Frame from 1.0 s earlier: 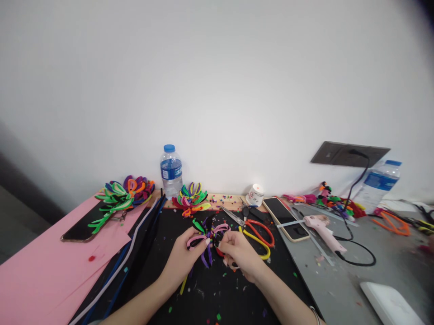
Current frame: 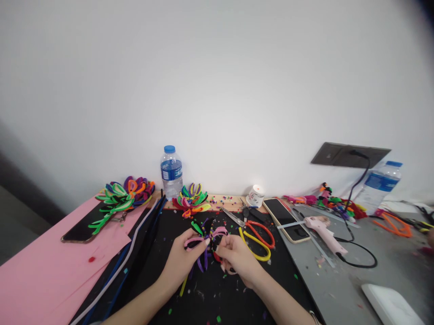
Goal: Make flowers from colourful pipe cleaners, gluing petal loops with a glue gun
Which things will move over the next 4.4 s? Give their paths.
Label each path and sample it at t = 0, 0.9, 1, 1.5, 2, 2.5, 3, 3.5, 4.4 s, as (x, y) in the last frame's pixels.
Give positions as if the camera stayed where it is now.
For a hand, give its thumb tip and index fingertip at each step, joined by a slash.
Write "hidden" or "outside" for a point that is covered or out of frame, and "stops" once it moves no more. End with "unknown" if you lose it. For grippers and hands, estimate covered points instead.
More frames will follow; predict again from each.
left hand: (209, 238)/(208, 241) (209, 241)/(206, 245) (209, 241)/(207, 245) (206, 239)/(204, 241) (204, 237)/(203, 235) (204, 237)/(201, 238) (202, 234)/(199, 235) stops
right hand: (215, 251)/(222, 254) (212, 246)/(216, 257) (213, 256)/(214, 259) (217, 252)/(220, 255) (220, 245)/(221, 247) (217, 241)/(219, 250) (222, 266)/(219, 270) (226, 243)/(220, 236) (221, 260)/(222, 264)

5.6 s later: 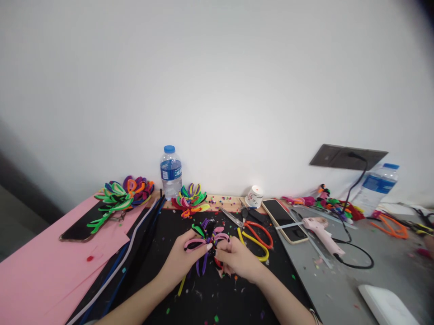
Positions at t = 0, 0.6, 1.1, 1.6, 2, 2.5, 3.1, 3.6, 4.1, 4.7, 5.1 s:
multicoloured pipe cleaner flower with pink loops: (209, 241) (208, 241) (209, 241) (211, 244) (211, 245) (210, 244) (210, 245) (209, 236) (209, 231) (216, 221) (216, 220)
left hand: (210, 244)/(209, 241) (211, 243)/(208, 245) (211, 243)/(209, 243) (215, 250)/(216, 242) (215, 250)/(216, 242) (216, 248)/(216, 239) (216, 252)/(216, 240) (209, 233)/(208, 231) (208, 227)/(206, 227) (213, 219)/(212, 217) (211, 219)/(207, 224)
right hand: (215, 255)/(224, 262) (216, 256)/(223, 265) (214, 245)/(221, 255) (218, 240)/(221, 252) (216, 241)/(220, 251) (217, 241)/(220, 251) (218, 243)/(221, 253) (222, 231)/(221, 240) (231, 226)/(231, 234) (248, 215)/(240, 225) (244, 217)/(240, 227)

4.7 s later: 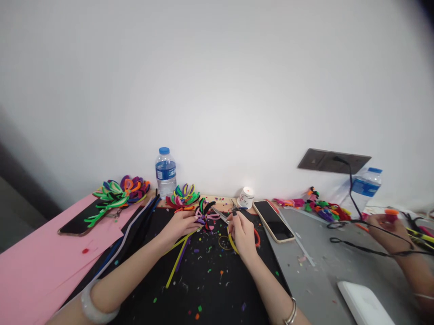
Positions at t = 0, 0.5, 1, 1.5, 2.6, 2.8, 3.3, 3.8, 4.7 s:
multicoloured pipe cleaner flower with pink loops: (205, 218) (204, 218) (199, 231) hidden (117, 185) stops
yellow pipe cleaner: (178, 243) (178, 243) (178, 243) (178, 243) (178, 243) (160, 245) (170, 228) (192, 237) (192, 242)
small pink scrap: hidden hidden hidden (204, 236) (204, 236) (204, 236) (203, 239) (205, 222) (205, 222)
left hand: (202, 217)/(202, 216) (201, 217)/(198, 222) (194, 222)/(188, 230) unknown
right hand: (235, 213)/(228, 222) (232, 215)/(228, 224) (231, 216)/(228, 226) (230, 216)/(227, 226) (230, 216)/(227, 227) (230, 216)/(227, 226) (209, 239)/(206, 239) (220, 227)/(216, 220) (206, 237)/(208, 240)

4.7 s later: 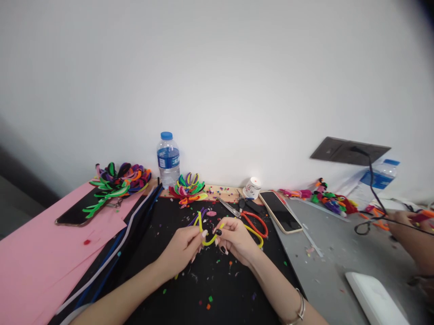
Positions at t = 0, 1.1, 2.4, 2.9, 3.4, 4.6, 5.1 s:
yellow pipe cleaner: (207, 242) (208, 251) (212, 233) (207, 231) (193, 215) (187, 234) (189, 227)
yellow pipe cleaner: (187, 259) (187, 259) (187, 259) (187, 259) (187, 259) (186, 240) (198, 252)
left hand: (206, 231)/(200, 250) (200, 253)/(194, 269) (201, 235)/(196, 244) (204, 229)/(206, 231) (189, 214)/(188, 229) (187, 233)/(186, 235) (202, 225)/(200, 233)
right hand: (216, 231)/(217, 233) (209, 239)/(214, 237) (217, 225)/(224, 238) (214, 231)/(219, 245) (227, 221)/(225, 236) (228, 222)/(228, 236) (206, 250)/(201, 230)

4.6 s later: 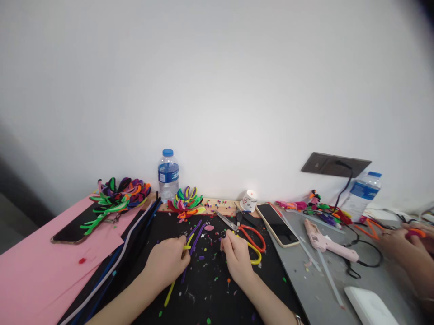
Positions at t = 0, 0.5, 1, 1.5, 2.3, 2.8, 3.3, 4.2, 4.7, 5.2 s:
yellow pipe cleaner: (186, 247) (187, 240) (193, 240) (191, 237) (197, 246) hidden hidden hidden hidden hidden
yellow pipe cleaner: (184, 255) (196, 265) (221, 245) (221, 252) (218, 255) (210, 247) (201, 246) (202, 259) (202, 262) (208, 259)
left hand: (185, 249)/(184, 250) (200, 240)/(198, 248) (203, 243)/(202, 249) (199, 236)/(204, 237) (201, 247)/(209, 237) (199, 238)/(205, 254) (198, 237)/(199, 257) (204, 262)/(205, 283) (205, 273)/(197, 295) (205, 266)/(204, 282)
right hand: (225, 235)/(225, 250) (203, 266)/(199, 245) (219, 249)/(209, 245) (216, 251)/(206, 251) (210, 253)/(202, 251) (207, 249)/(208, 251) (206, 247)/(207, 249) (202, 254)/(206, 260) (202, 256)/(207, 267) (207, 249)/(212, 259)

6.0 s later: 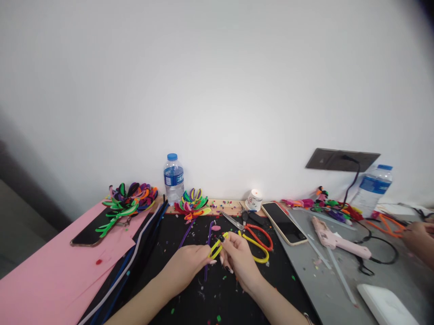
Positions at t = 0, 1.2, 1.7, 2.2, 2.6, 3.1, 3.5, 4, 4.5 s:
left hand: (212, 258)/(207, 266) (210, 252)/(209, 260) (208, 252)/(210, 260) (210, 248)/(209, 263) (211, 246)/(210, 262) (211, 246)/(207, 262) (214, 250)/(207, 266) (215, 250)/(209, 267) (212, 247)/(206, 262)
right hand: (222, 235)/(223, 247) (228, 230)/(231, 243) (230, 228)/(233, 242) (228, 232)/(225, 234) (223, 238)/(223, 240) (222, 241)/(222, 239) (222, 243)/(222, 241) (220, 240)/(224, 245) (221, 240)/(224, 245)

